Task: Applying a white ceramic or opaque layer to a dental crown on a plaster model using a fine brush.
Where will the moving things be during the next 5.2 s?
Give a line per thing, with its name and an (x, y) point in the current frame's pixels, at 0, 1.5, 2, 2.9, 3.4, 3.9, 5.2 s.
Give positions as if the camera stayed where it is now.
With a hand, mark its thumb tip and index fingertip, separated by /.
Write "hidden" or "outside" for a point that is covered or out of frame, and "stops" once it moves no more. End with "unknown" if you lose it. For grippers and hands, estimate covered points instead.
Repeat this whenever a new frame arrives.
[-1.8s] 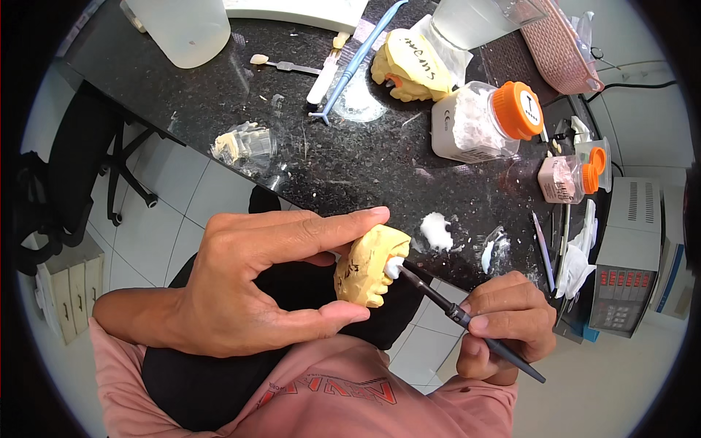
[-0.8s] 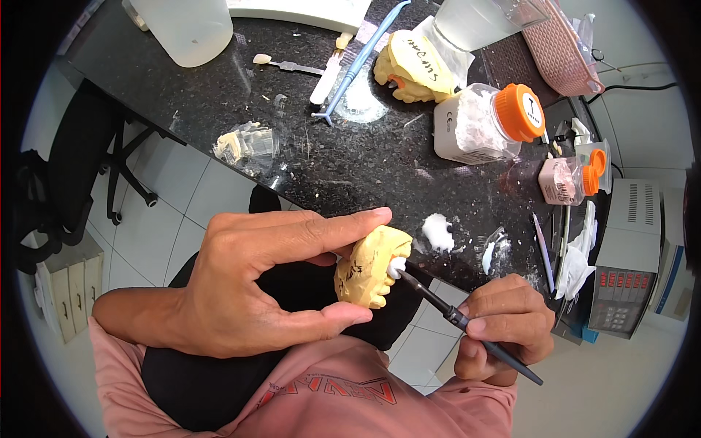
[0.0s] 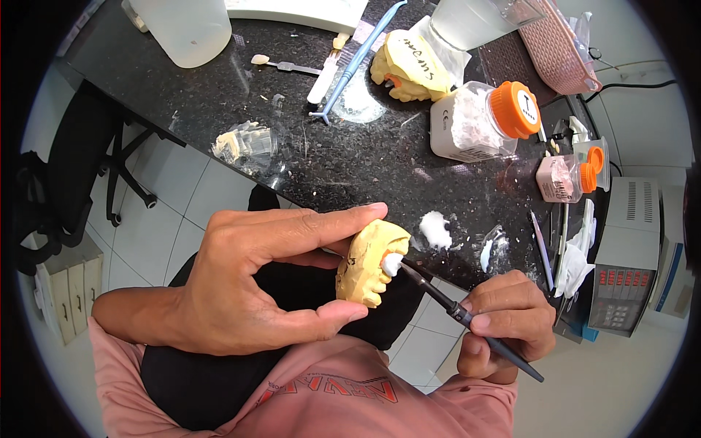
fine brush with dark blue handle: (469, 321) (522, 276) (524, 270) (514, 290) (476, 321) stops
left hand: (356, 308)/(376, 203) (347, 306)/(376, 209) (350, 303)/(362, 204) (350, 310)/(380, 221) (353, 310)/(383, 220) stops
right hand: (451, 330)/(479, 318) (508, 268)/(515, 256) (519, 262)/(520, 254) (507, 300)/(514, 281) (467, 326)/(482, 319) (469, 325)/(486, 318) (465, 329)/(480, 323)

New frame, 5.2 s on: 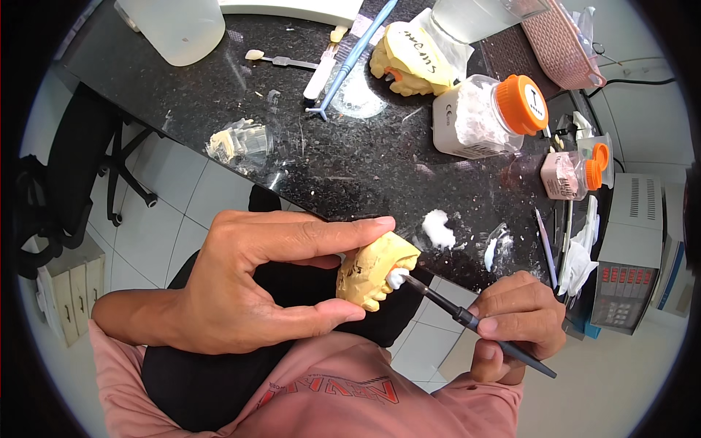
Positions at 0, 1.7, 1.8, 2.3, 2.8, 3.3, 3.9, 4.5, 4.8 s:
fine brush with dark blue handle: (478, 324) (477, 326) (477, 327) (477, 323) (478, 327) (480, 324) (483, 323) (516, 282) (517, 281)
left hand: (353, 307)/(388, 220) (357, 323)/(379, 227) (359, 325)/(382, 228) (361, 325)/(380, 227) (358, 327)/(382, 228) (358, 325)/(379, 231) (347, 307)/(382, 216) (353, 300)/(379, 209) (357, 300)/(379, 203)
right hand: (468, 330)/(484, 324) (470, 332)/(485, 328) (469, 332)/(484, 328) (468, 328)/(484, 320) (471, 331)/(484, 325) (473, 328)/(487, 321) (469, 330)/(486, 321) (505, 278)/(515, 263) (509, 278)/(518, 265)

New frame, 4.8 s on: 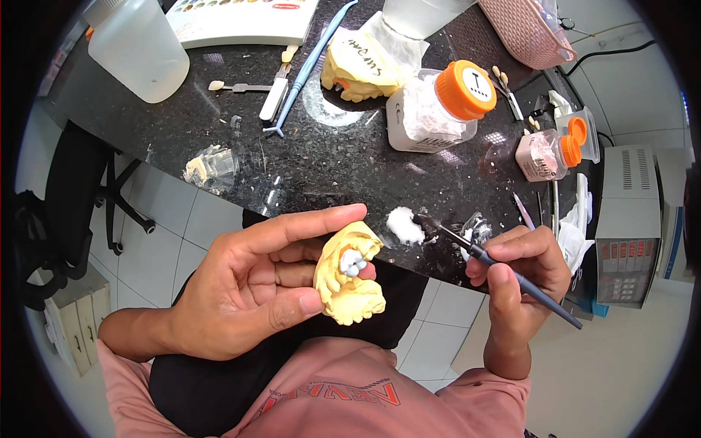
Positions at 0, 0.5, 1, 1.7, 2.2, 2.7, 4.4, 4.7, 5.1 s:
fine brush with dark blue handle: (498, 269) (499, 268) (451, 315) (444, 314) (512, 292) (507, 259) (443, 317) stops
right hand: (489, 267)/(497, 253) (484, 262)/(492, 249) (433, 339)/(462, 319) (426, 340)/(453, 318) (504, 317)/(520, 293) (494, 247)/(502, 242) (427, 340)/(452, 318) unknown

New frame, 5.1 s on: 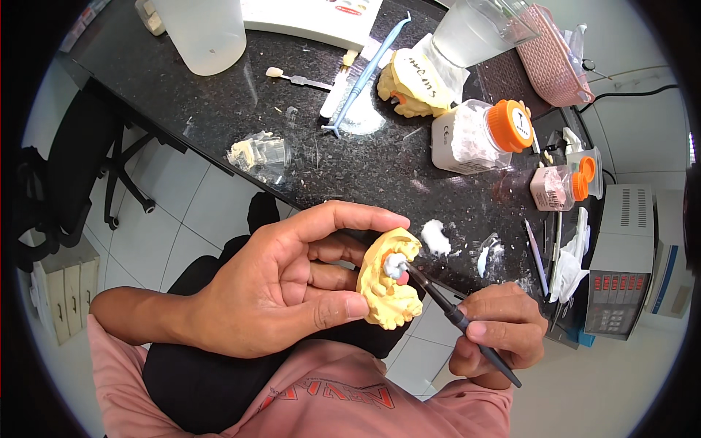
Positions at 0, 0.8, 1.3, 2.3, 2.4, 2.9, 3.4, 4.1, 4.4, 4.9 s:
yellow plaster dental model with white crown: (388, 279) (387, 277) (388, 276) (390, 277) (390, 278) (389, 278) (389, 278) (389, 278) (393, 279) (392, 319)
fine brush with dark blue handle: (462, 322) (516, 277) (512, 277) (458, 321) (456, 321) (457, 326) (458, 324) (457, 325) (464, 326) (574, 317)
right hand: (450, 342)/(472, 326) (507, 267)/(512, 261) (498, 263)/(505, 258) (443, 331)/(470, 321) (439, 333)/(467, 320) (445, 339)/(467, 322) (443, 335)/(470, 320) (447, 343)/(466, 322) (449, 341)/(474, 326) (576, 280)/(586, 269)

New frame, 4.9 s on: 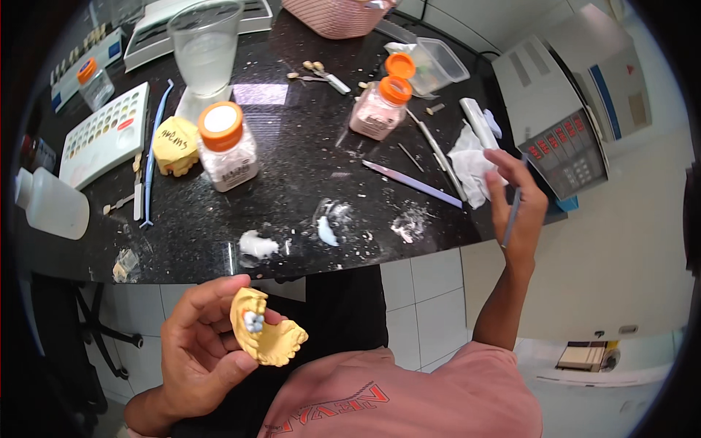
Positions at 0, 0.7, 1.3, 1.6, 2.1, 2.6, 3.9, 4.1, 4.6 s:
yellow plaster dental model with white crown: (261, 330) (404, 239) (406, 237) (402, 238) (400, 232) (376, 244) (226, 296) stops
fine brush with dark blue handle: (515, 206) (542, 169) (501, 250) (502, 254) (502, 256) (536, 187) (364, 232) stops
white tissue: (473, 166) (491, 156) (428, 229) (424, 229) (428, 228) (461, 164) (381, 166) stops
left hand: (257, 360)/(237, 273) (411, 290)/(386, 184) (414, 294)/(391, 193) (412, 292)/(387, 194) (410, 283)/(386, 190) (383, 292)/(365, 195) (233, 336)/(209, 258) (236, 336)/(209, 256) (239, 334)/(210, 256)
right hand: (491, 170)/(495, 152) (510, 152)/(516, 151) (438, 237)/(457, 213) (432, 244)/(459, 213) (427, 243)/(457, 213) (523, 140)/(523, 131) (337, 232)/(341, 219) stops

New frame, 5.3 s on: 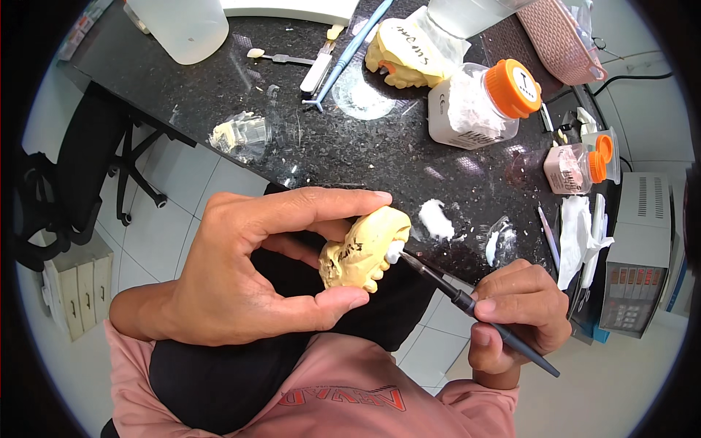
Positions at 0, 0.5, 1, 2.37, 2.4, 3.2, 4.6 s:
yellow plaster dental model with white crown: (365, 251) (363, 250) (363, 250) (349, 241) stops
fine brush with dark blue handle: (478, 310) (476, 310) (478, 310) (635, 63) (635, 88) (490, 324) (659, 198)
left hand: (354, 305)/(377, 198) (355, 301)/(374, 197) (354, 301)/(375, 197) (337, 297)/(363, 193) (336, 296)/(362, 192) (341, 283)/(367, 180) (334, 283)/(360, 179)
right hand: (460, 317)/(484, 302) (456, 312)/(476, 300) (457, 312)/(478, 300) (608, 30)/(591, 19) (607, 57)/(590, 43) (490, 339)/(518, 321) (678, 260)/(674, 206)

